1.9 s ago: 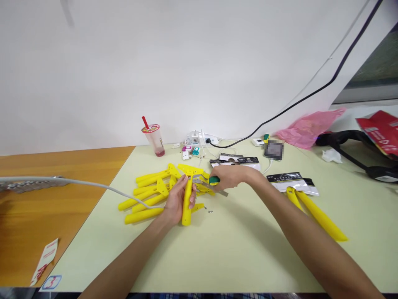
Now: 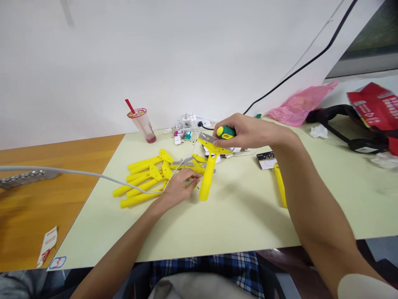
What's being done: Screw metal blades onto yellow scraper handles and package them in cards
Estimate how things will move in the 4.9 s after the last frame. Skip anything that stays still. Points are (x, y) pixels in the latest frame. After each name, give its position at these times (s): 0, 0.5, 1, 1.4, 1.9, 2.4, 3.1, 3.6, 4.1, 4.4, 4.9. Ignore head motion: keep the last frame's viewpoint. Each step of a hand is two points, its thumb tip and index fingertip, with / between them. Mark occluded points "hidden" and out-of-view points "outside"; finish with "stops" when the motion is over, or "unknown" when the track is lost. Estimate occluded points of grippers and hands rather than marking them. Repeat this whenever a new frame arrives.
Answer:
green and yellow screwdriver: (228, 132) (228, 164) (226, 175) (227, 174) (226, 175) (227, 174) (225, 180) (225, 169) (225, 166) (223, 169) (222, 170)
yellow scraper handle: (209, 170) (227, 208) (227, 214) (225, 213) (224, 214) (226, 220) (223, 227) (209, 207) (206, 207) stops
metal scraper blade: (210, 140) (219, 174) (219, 185) (219, 184) (220, 182) hidden hidden (213, 176) (211, 174) (210, 174) (217, 181)
yellow plastic clamp plate: (186, 189) (186, 189) (186, 183) (195, 175) (218, 189) (221, 189) (218, 197) (211, 181) stops
left hand: (202, 181)/(202, 179) (193, 195)/(187, 187) (194, 182)/(193, 185) (193, 167)/(190, 168) (214, 186)/(207, 184) (212, 186)/(209, 189) (215, 188)/(210, 189) (216, 188)/(215, 185) (214, 185)/(213, 187) (214, 185)/(214, 186) (212, 182)/(213, 187)
right hand: (214, 147)/(223, 144) (220, 178)/(219, 174) (219, 189)/(217, 184) (220, 187)/(217, 183) (219, 185)/(216, 184) (218, 184)/(216, 184) (218, 196)/(218, 190) (214, 181)/(218, 177) (213, 180)/(219, 173) (211, 183)/(219, 176) (210, 187)/(216, 177)

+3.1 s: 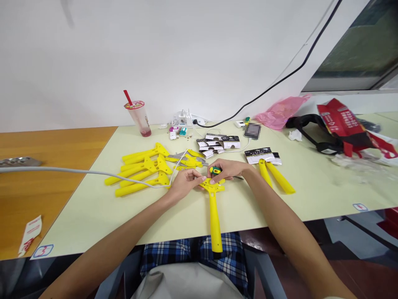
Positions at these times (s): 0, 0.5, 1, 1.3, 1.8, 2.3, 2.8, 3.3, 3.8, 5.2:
green and yellow screwdriver: (217, 171) (218, 161) (218, 159) (216, 161) (215, 162) (215, 161) (215, 160) (214, 160) (217, 158) (216, 156)
yellow scraper handle: (214, 213) (202, 196) (199, 196) (199, 196) (196, 196) (192, 195) (192, 195) (193, 198) (192, 197) (191, 203)
metal scraper blade: hidden (207, 167) (205, 166) (204, 165) (210, 172) (212, 171) (210, 169) (209, 168) (208, 167) (204, 156)
yellow plastic clamp plate: (211, 184) (205, 170) (204, 169) (205, 170) (204, 170) (205, 172) (204, 172) (205, 174) (204, 172) (211, 184)
left hand: (209, 177)/(203, 179) (209, 176)/(208, 176) (208, 173)/(206, 177) (208, 173)/(207, 176) (206, 171)/(206, 177) (207, 172)/(204, 177) (206, 173)/(205, 177) (209, 175)/(207, 180) (207, 172)/(206, 179) (215, 185)/(213, 190)
right hand: (211, 185)/(210, 180) (208, 171)/(211, 169) (207, 171)/(212, 166) (205, 173)/(212, 168) (204, 176)/(209, 168) (204, 171)/(207, 168) (203, 169)/(207, 168) (201, 168)/(206, 167) (204, 164)/(207, 163) (202, 154)/(207, 155)

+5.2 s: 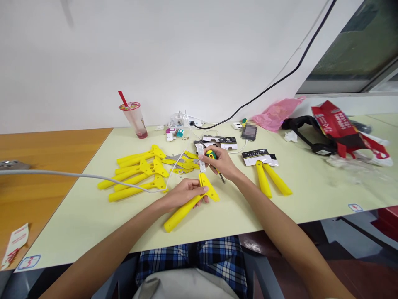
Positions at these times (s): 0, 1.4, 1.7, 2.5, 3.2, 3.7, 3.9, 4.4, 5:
green and yellow screwdriver: (213, 159) (210, 162) (210, 163) (212, 168) (213, 170) stops
yellow scraper handle: (188, 207) (184, 199) (182, 198) (181, 198) (181, 199) (181, 191) stops
metal scraper blade: (201, 158) (200, 167) (199, 167) (207, 178) (207, 181) stops
yellow plastic clamp plate: (208, 187) (200, 174) (199, 173) (205, 180) (207, 185) (204, 181) (205, 182) (203, 183) (199, 182)
left hand: (212, 188)/(210, 193) (205, 176)/(200, 178) (203, 172)/(197, 176) (202, 172)/(197, 179) (205, 175)/(199, 178) (198, 173)/(191, 167) (198, 173)/(190, 167) stops
right hand: (199, 157)/(204, 157) (196, 167)/(199, 167) (196, 171)/(200, 169) (201, 178)/(206, 178) (202, 181)/(208, 181) (201, 180)/(206, 179) (202, 181)/(207, 181) (200, 182)/(204, 182) (199, 182)/(200, 180)

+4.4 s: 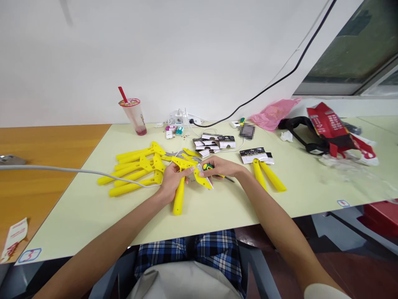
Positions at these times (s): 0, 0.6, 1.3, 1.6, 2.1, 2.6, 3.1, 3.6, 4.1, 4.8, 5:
green and yellow screwdriver: (211, 168) (211, 169) (211, 167) (210, 166) (206, 167) (207, 166) (205, 167) (209, 156) (203, 155) stops
yellow scraper handle: (180, 187) (180, 187) (179, 185) (180, 186) (180, 185) (180, 185) (181, 185) (187, 192) stops
metal scraper blade: (206, 177) (204, 177) (200, 175) (201, 177) (195, 177) (195, 174) (193, 175) (203, 166) (198, 165) (194, 163) (195, 164)
yellow plastic clamp plate: (202, 179) (199, 178) (196, 177) (194, 177) (190, 178) (189, 175) (188, 176) (198, 167) (195, 168) stops
left hand: (198, 169)/(190, 164) (197, 168)/(187, 164) (195, 165)/(185, 163) (194, 165)/(185, 163) (193, 164)/(184, 164) (192, 162)/(182, 164) (191, 161)/(183, 162) (202, 174)/(199, 169) (200, 169)/(201, 172) (197, 169)/(197, 168) (198, 169)/(198, 169)
right hand: (200, 178)/(203, 178) (199, 178)/(200, 176) (198, 175)/(199, 170) (196, 174)/(197, 170) (190, 175)/(195, 169) (191, 174)/(196, 168) (188, 174)/(192, 171) (198, 167)/(199, 161) (196, 167)/(193, 163) (189, 163)/(195, 160) (188, 163)/(194, 160)

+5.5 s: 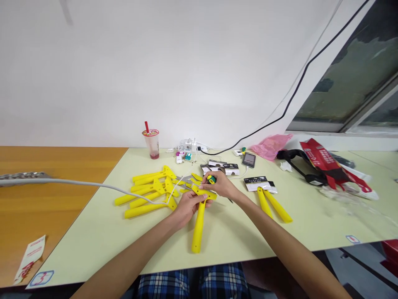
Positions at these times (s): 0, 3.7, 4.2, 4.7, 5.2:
green and yellow screwdriver: (213, 179) hidden (258, 160) (237, 175) (209, 197)
yellow scraper handle: (200, 219) (198, 134) (202, 137) (204, 155) (193, 191)
metal scraper blade: (205, 189) (192, 110) (196, 113) (202, 132) (191, 170)
yellow plastic clamp plate: (204, 193) (194, 115) (197, 119) (203, 136) (191, 173)
left hand: (210, 195)/(208, 195) (198, 114)/(197, 104) (201, 118)/(200, 109) (206, 137)/(207, 139) (194, 172)/(193, 178)

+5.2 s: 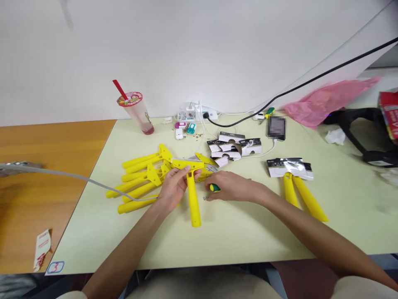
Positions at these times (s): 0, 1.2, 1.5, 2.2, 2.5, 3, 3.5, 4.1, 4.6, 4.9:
green and yellow screwdriver: (215, 188) (218, 176) (210, 171) (258, 123) (258, 125) (256, 125) (251, 130) (221, 151) (216, 157) (216, 159)
yellow scraper handle: (192, 193) (196, 197) (193, 197) (216, 167) (218, 169) (210, 163) (214, 177) (209, 197) (203, 203) (205, 205)
metal scraper blade: (188, 160) (189, 165) (183, 166) (207, 114) (213, 120) hidden hidden hidden hidden hidden
yellow plastic clamp plate: (188, 165) (190, 171) (184, 171) (207, 124) (214, 127) (210, 123) (215, 132) (204, 160) (200, 168) (201, 171)
left hand: (193, 165)/(192, 171) (197, 174)/(200, 175) (194, 174)/(196, 173) (221, 128)/(221, 125) (224, 130)/(226, 128) (216, 130)/(216, 128) (223, 139)/(221, 141) (213, 166)/(214, 165) (208, 174)/(209, 175) (210, 177)/(211, 177)
right hand: (209, 197)/(210, 192) (213, 178)/(205, 179) (203, 174)/(199, 175) (223, 126)/(220, 121) (226, 128)/(228, 128) (225, 130)/(229, 132) (226, 145)/(227, 140) (213, 165)/(214, 160) (208, 173)/(211, 167) (209, 174)/(213, 169)

